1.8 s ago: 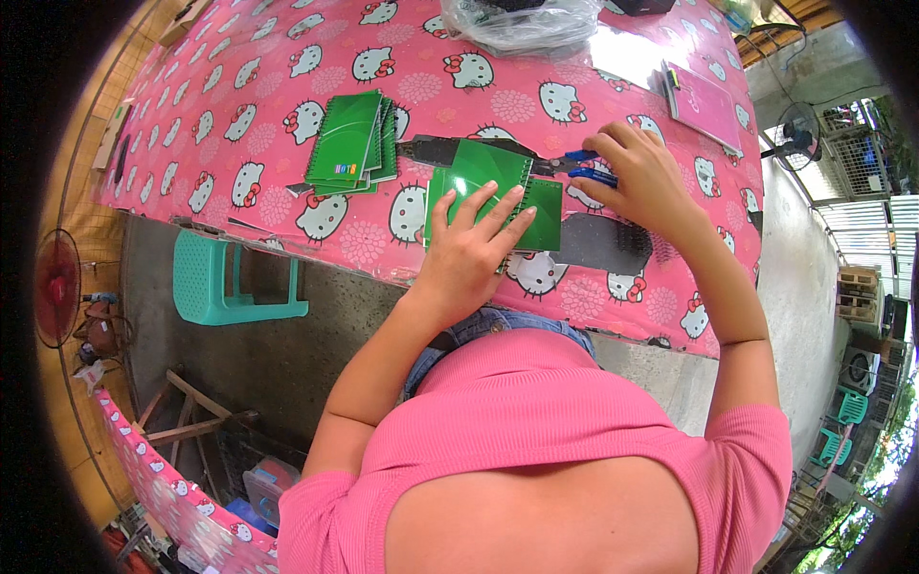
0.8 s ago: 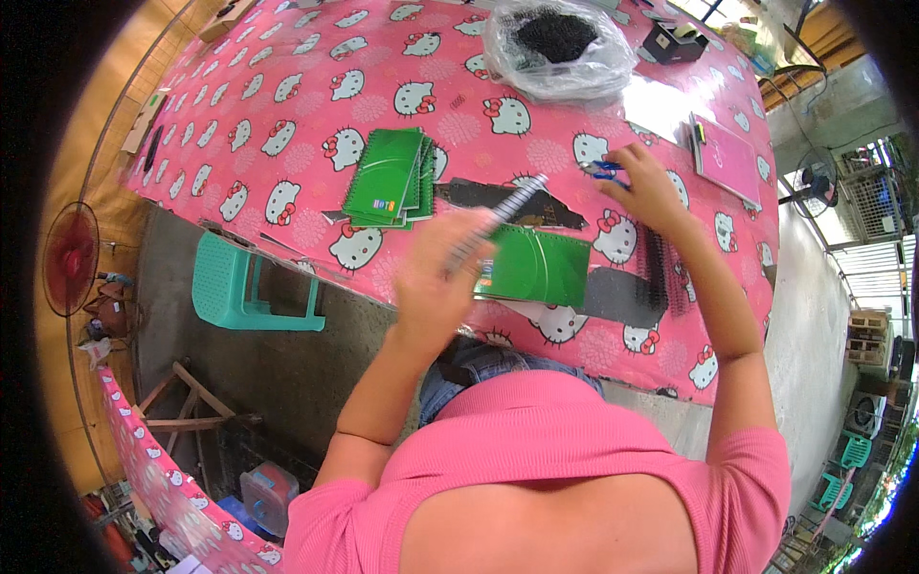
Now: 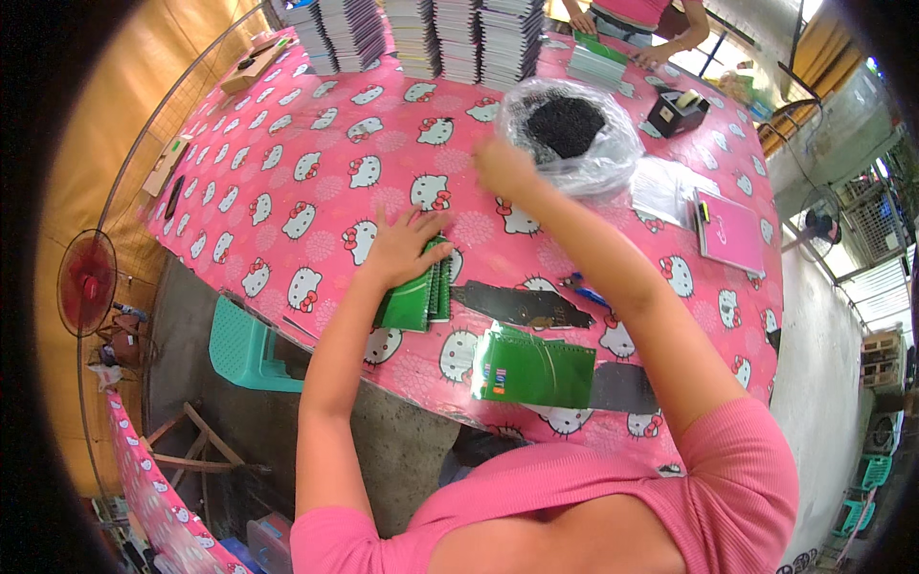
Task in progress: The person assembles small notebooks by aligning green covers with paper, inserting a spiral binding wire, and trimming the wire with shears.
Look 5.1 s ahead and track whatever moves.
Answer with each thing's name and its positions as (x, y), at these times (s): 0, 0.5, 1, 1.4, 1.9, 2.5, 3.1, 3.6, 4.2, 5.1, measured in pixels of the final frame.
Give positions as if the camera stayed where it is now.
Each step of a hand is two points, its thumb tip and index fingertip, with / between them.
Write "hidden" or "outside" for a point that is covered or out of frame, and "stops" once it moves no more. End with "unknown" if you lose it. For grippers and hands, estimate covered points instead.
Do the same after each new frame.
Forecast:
small green notebook: (537, 369) (543, 369) (541, 363) (544, 376) (542, 379) (539, 376) (542, 378) (541, 383) (554, 386) (533, 383)
black spiral binding wire: hidden hidden (686, 345) (641, 373) (610, 365) (604, 367) (594, 374) (593, 382) (563, 370) (530, 365)
left hand: (453, 247)/(448, 210) (560, 340)/(565, 328) (548, 339)/(554, 323) (542, 364)/(564, 344) (556, 376)/(555, 348) (560, 371)/(555, 355) (561, 376)/(565, 356) (565, 381)/(566, 360) (566, 383)/(564, 338) (526, 372)/(514, 335)
right hand: (482, 165)/(482, 157) (693, 272)/(702, 258) (684, 315)/(687, 309) (624, 390)/(621, 341) (606, 378)/(604, 356) (589, 370)/(592, 355) (586, 371)/(598, 366) (592, 398)/(591, 359) (572, 403)/(575, 368) (543, 398)/(555, 369)

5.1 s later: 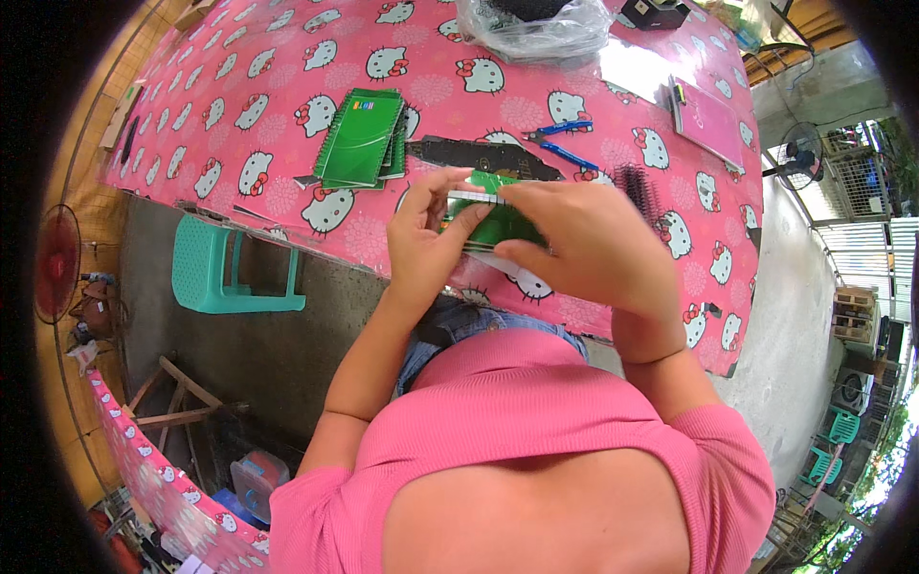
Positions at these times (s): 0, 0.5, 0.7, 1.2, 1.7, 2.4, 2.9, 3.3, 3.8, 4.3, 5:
blue-handled wire shears: (551, 139) (551, 139) (551, 139) (560, 129) (545, 245) (594, 201) (579, 186) (583, 190) (590, 184) (599, 136) (571, 169)
small green notebook: (495, 215) (483, 211) (485, 213) (470, 154) (477, 178) (498, 195) (498, 196) (498, 196) (501, 195) (491, 185) (362, 139)
black spiral binding wire: (491, 199) (483, 197) (482, 195) (516, 144) (508, 178) (534, 208) (531, 208) (531, 208) (532, 209) (500, 190) (335, 138)
left hand: (488, 215)/(472, 170) (468, 207)/(467, 175) (465, 211)/(463, 180) (500, 214)/(490, 208) (498, 221)/(492, 210) (506, 270)/(537, 229) (487, 264)/(531, 225) (487, 266)/(531, 224) (484, 268)/(533, 223) (479, 220)/(483, 176) (329, 121)/(322, 128)
right hand: (508, 237)/(520, 205) (498, 236)/(511, 208) (496, 232)/(506, 200) (560, 144)/(572, 114) (542, 266)/(552, 218) (587, 216)/(594, 187) (577, 200)/(586, 170) (575, 206)/(595, 186) (584, 199)/(600, 175) (588, 151)/(597, 141) (516, 36)/(522, 27)

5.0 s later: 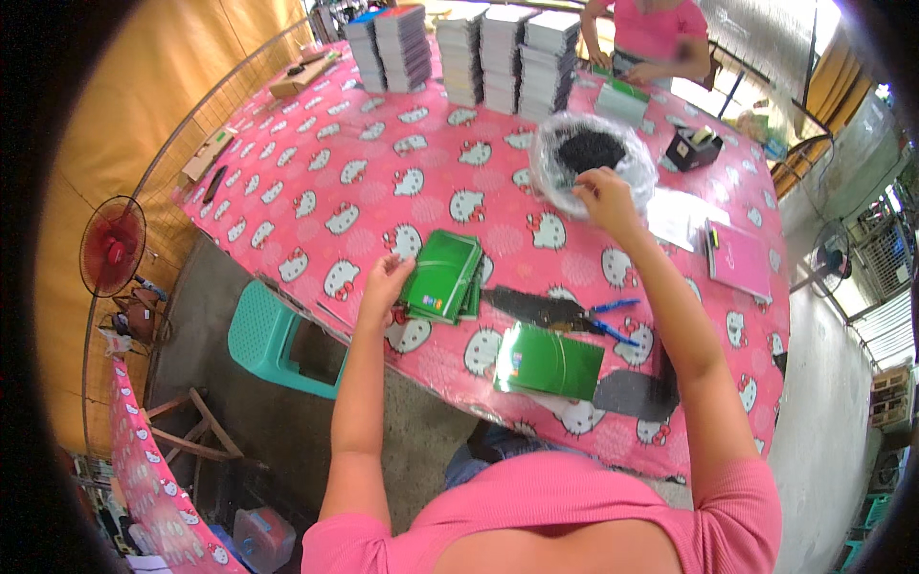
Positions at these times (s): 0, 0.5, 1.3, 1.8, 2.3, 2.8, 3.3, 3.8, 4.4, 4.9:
small green notebook: (441, 273) (453, 273) hidden hidden hidden hidden (351, 188) (372, 127) (433, 71) (462, 78)
stack of green spiral notebooks: (445, 277) (451, 275) (432, 243) (434, 245) (378, 214) (351, 210) (348, 187) (372, 129) (434, 75) (463, 82)
left hand: (416, 252)/(407, 254) (457, 262)/(441, 261) (450, 264)/(414, 225) (430, 242)/(408, 214) (397, 234)/(378, 192) (368, 236)/(354, 204) (356, 188)/(366, 191) (373, 147)/(381, 147) (438, 77)/(440, 82) (464, 80)/(461, 88)
right hand: (578, 196)/(582, 187) (462, 275)/(471, 283) (443, 281)/(442, 237) (449, 286)/(450, 244) (392, 252)/(407, 207) (359, 250)/(376, 211) (350, 201)/(361, 190) (384, 134)/(405, 137) (411, 190)/(432, 175) (413, 193)/(433, 177)

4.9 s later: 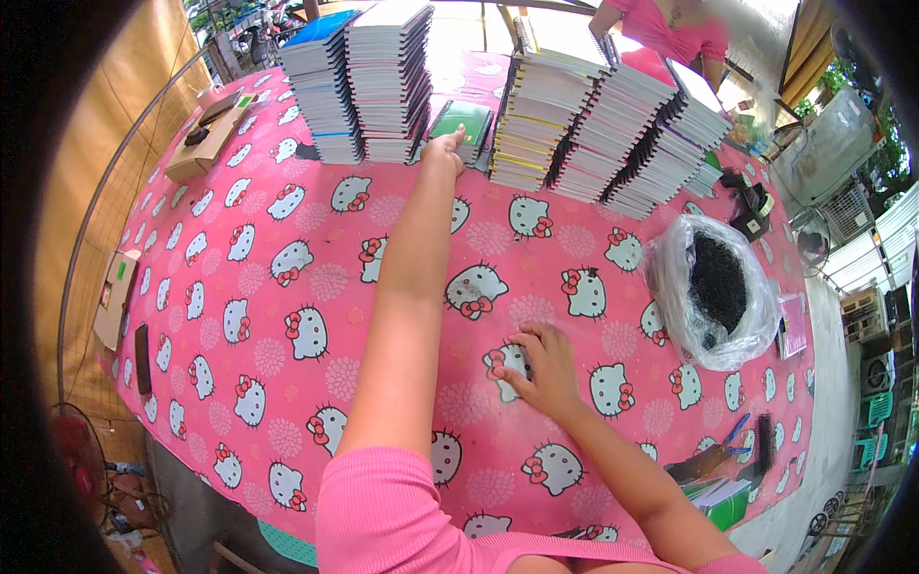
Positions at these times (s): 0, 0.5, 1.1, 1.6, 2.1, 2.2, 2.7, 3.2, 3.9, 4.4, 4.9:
stack of green spiral notebooks: (461, 129) (457, 149) (457, 149) (457, 149) (457, 149) (457, 149) (457, 149) (457, 149) (457, 149) (457, 149) hidden
small green notebook: (724, 502) (724, 502) (707, 493) (738, 507) (745, 510) (743, 510) (741, 511) (738, 511) (745, 514) stops
black spiral binding wire: hidden hidden hidden hidden (774, 421) (765, 451) (755, 491) (754, 493) (746, 493) (740, 494) (733, 497)
left hand: (455, 122)/(447, 133) (496, 221)/(490, 212) (647, 487)/(637, 449) (732, 504)/(744, 498) (740, 500)/(743, 491) (738, 501)/(740, 494) (737, 501)/(742, 492) (732, 500)/(740, 493) (734, 501)/(752, 485) stops
right hand: (493, 372)/(513, 338) (496, 348)/(512, 321) (725, 471)/(736, 456) (733, 479)/(743, 466) (776, 408)/(775, 398) (767, 448)/(765, 440) (752, 493)/(751, 487) (749, 500)/(757, 484) (745, 505)/(749, 491) (741, 507)/(740, 491) (736, 509)/(738, 490)

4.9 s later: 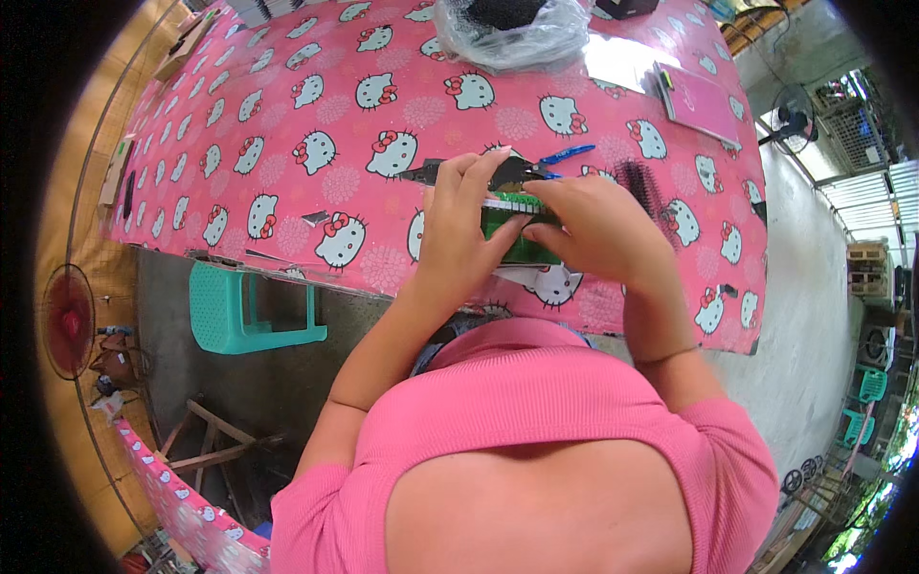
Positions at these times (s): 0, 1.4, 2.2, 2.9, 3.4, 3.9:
blue-handled wire shears: (557, 158) hidden (524, 215) (598, 206) (580, 187) (591, 183)
small green notebook: (503, 218) (501, 221) (471, 166) (499, 206) stops
black spiral binding wire: (517, 207) (492, 199) (488, 149) (535, 218) stops
left hand: (520, 223)/(505, 149) (463, 213)/(457, 187) (467, 194)/(453, 186) (517, 279)/(533, 245) stops
right hand: (534, 237)/(532, 202) (511, 196)/(508, 151) (532, 240)/(535, 181) (595, 216)/(597, 194) (573, 201)/(580, 171) (580, 198)/(602, 175)

